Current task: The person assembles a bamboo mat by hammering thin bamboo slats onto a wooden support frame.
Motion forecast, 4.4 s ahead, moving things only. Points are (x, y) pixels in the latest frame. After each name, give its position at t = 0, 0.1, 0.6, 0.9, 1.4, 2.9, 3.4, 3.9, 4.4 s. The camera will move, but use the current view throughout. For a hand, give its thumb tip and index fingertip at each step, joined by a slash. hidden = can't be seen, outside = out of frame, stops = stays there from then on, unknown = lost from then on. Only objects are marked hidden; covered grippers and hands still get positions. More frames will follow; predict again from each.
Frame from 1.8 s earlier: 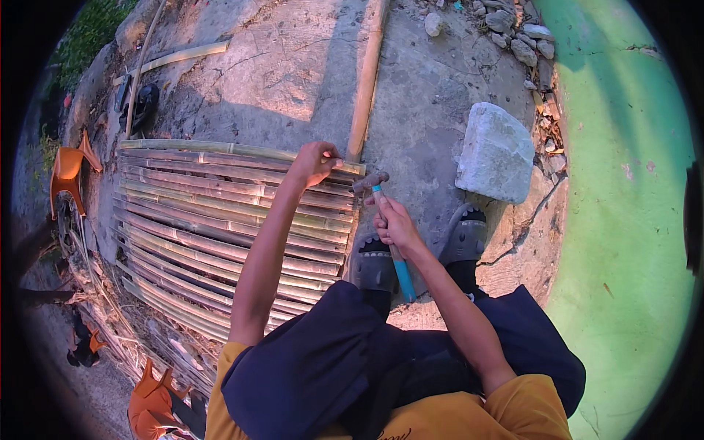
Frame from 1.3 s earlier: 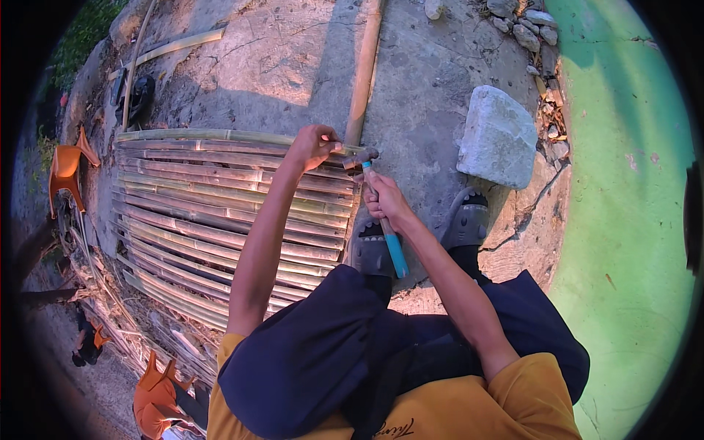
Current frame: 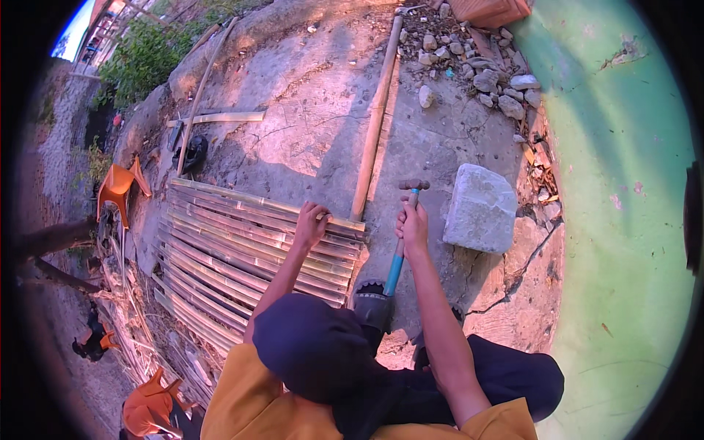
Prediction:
hammer with teal handle: (404, 233) (407, 223) (412, 222) (401, 247) (388, 248) (370, 268) (364, 265) (365, 265) (380, 266)
right hand: (407, 198)/(401, 196) (405, 190)/(400, 188) (404, 191)/(401, 190) (385, 225)/(392, 216) (381, 224)/(389, 219) (374, 248)/(381, 238) (374, 238)/(373, 235) (373, 237)/(369, 234) (386, 237)/(385, 232)

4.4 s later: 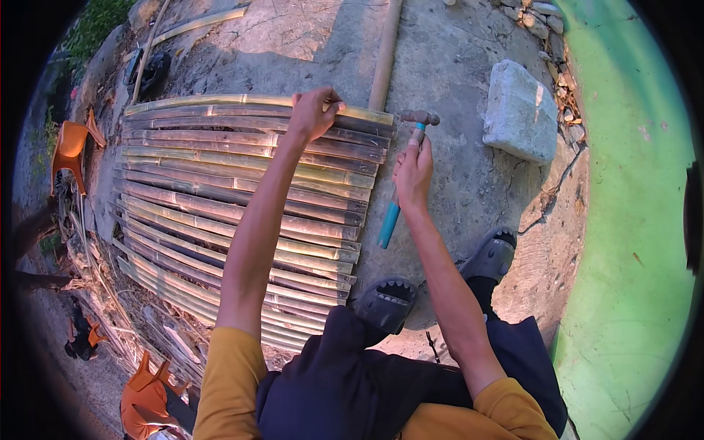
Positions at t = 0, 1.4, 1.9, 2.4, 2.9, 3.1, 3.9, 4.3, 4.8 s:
hammer with teal handle: (405, 176) (391, 138) (407, 150) (389, 180) (390, 181) (399, 189) (405, 154) (399, 158) (409, 146)
right hand: (414, 137)/(409, 133) (387, 134)/(391, 106) (396, 140)/(400, 116) (390, 139)/(378, 134) (390, 138)/(378, 133) (400, 146)/(390, 138) (395, 132)/(398, 119) (393, 129)/(398, 121) (397, 122)/(406, 119)

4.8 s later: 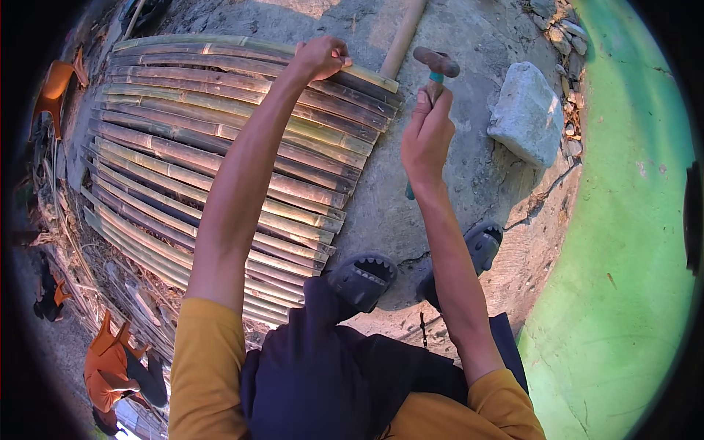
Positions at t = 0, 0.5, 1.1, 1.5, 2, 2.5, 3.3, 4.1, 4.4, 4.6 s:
hammer with teal handle: (426, 119) (420, 131) (422, 123) (426, 138) (432, 113) (441, 91) (426, 107) (428, 133) (468, 91) (455, 91)
right hand: (419, 92)/(428, 92) (409, 99)/(419, 94) (413, 104)/(420, 100) (409, 97)/(418, 96) (415, 86)/(422, 91) (423, 79)/(428, 79) (418, 89)/(428, 91) (418, 92)/(426, 97) (441, 71)/(439, 77) (415, 100)/(422, 103)

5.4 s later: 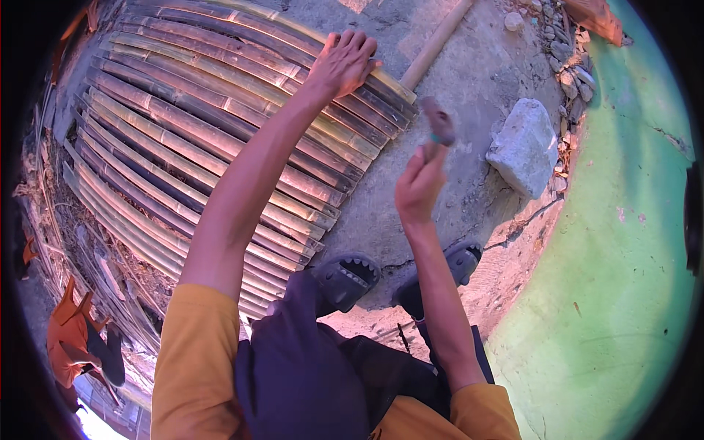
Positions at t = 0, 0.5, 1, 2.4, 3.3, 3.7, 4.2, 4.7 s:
hammer with teal handle: (428, 159) (409, 149) (447, 126) (402, 177) (424, 138) (418, 145) (563, 146) (612, 176)
left hand: (382, 59)/(372, 46) (380, 59)/(367, 49) (384, 58)/(369, 49) (347, 137)/(349, 101) (384, 77)/(385, 47) (384, 75)/(385, 48) (416, 119)/(421, 85) (396, 130)/(379, 93)
right hand: (420, 141)/(422, 139) (399, 126)/(406, 127) (428, 106)/(430, 110) (394, 158)/(395, 163) (419, 112)/(416, 119) (415, 110)/(416, 116) (556, 122)/(558, 128) (607, 158)/(604, 163)

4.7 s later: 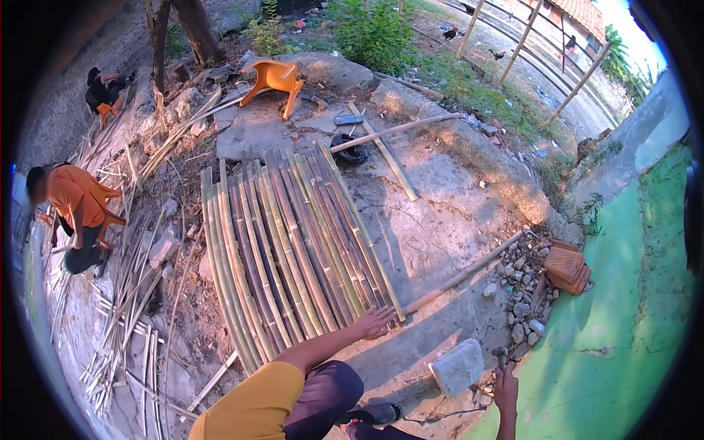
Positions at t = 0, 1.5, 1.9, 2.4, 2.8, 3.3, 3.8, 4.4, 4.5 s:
hammer with teal handle: (503, 378) (487, 436) outside (204, 341) (186, 158) (195, 26) (187, 19) (286, 65) (294, 84)
left hand: (388, 330)/(391, 309) (171, 404)/(178, 409) (98, 271)/(103, 277) (115, 126)/(121, 131) (180, 62)/(182, 68) (196, 20)/(190, 41) (210, 15)/(198, 22) (304, 63)/(292, 67) (314, 75)/(302, 79)
right hand: (499, 368)/(500, 372) (483, 420)/(482, 436) (356, 419)/outside (209, 305)/(204, 330) (193, 139)/(189, 164) (196, 20)/(205, 27) (181, 19)/(191, 20) (181, 214)/(181, 220) (185, 220)/(188, 227)

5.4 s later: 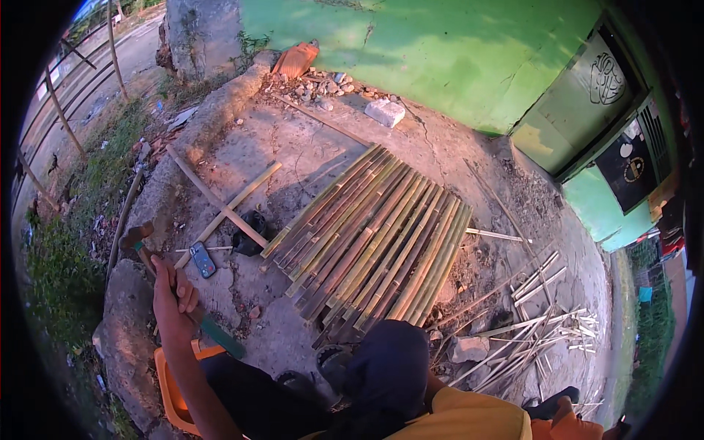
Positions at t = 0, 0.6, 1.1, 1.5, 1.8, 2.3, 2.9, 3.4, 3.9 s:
hammer with teal handle: (178, 293) (196, 296) (178, 316) (185, 306) (182, 324) (196, 262) (240, 293) (257, 304) (256, 318)
bamboo slat mat on support poles: (372, 242) (381, 247) (371, 231) (389, 216) (388, 217) (396, 208) (390, 213) stops
green bamboo slat: (316, 198) (327, 194) (314, 183) (332, 177) (332, 179) (341, 176) (342, 183) stops
left hand: (153, 255)/(170, 277) (164, 256)/(182, 282) (153, 274)/(172, 299) (153, 270)/(170, 292) (148, 277)/(166, 300) (173, 222)/(181, 239) (275, 290)/(266, 295) (263, 303)/(255, 307) (263, 291)/(255, 290)
right hand: (398, 347)/(398, 349) (417, 328)/(415, 330) (441, 281)/(441, 285) (454, 267)/(454, 271) (447, 274)/(447, 277) (434, 293)/(439, 285) (399, 340)/(398, 333) (384, 307)/(391, 302) (390, 308)/(397, 304)

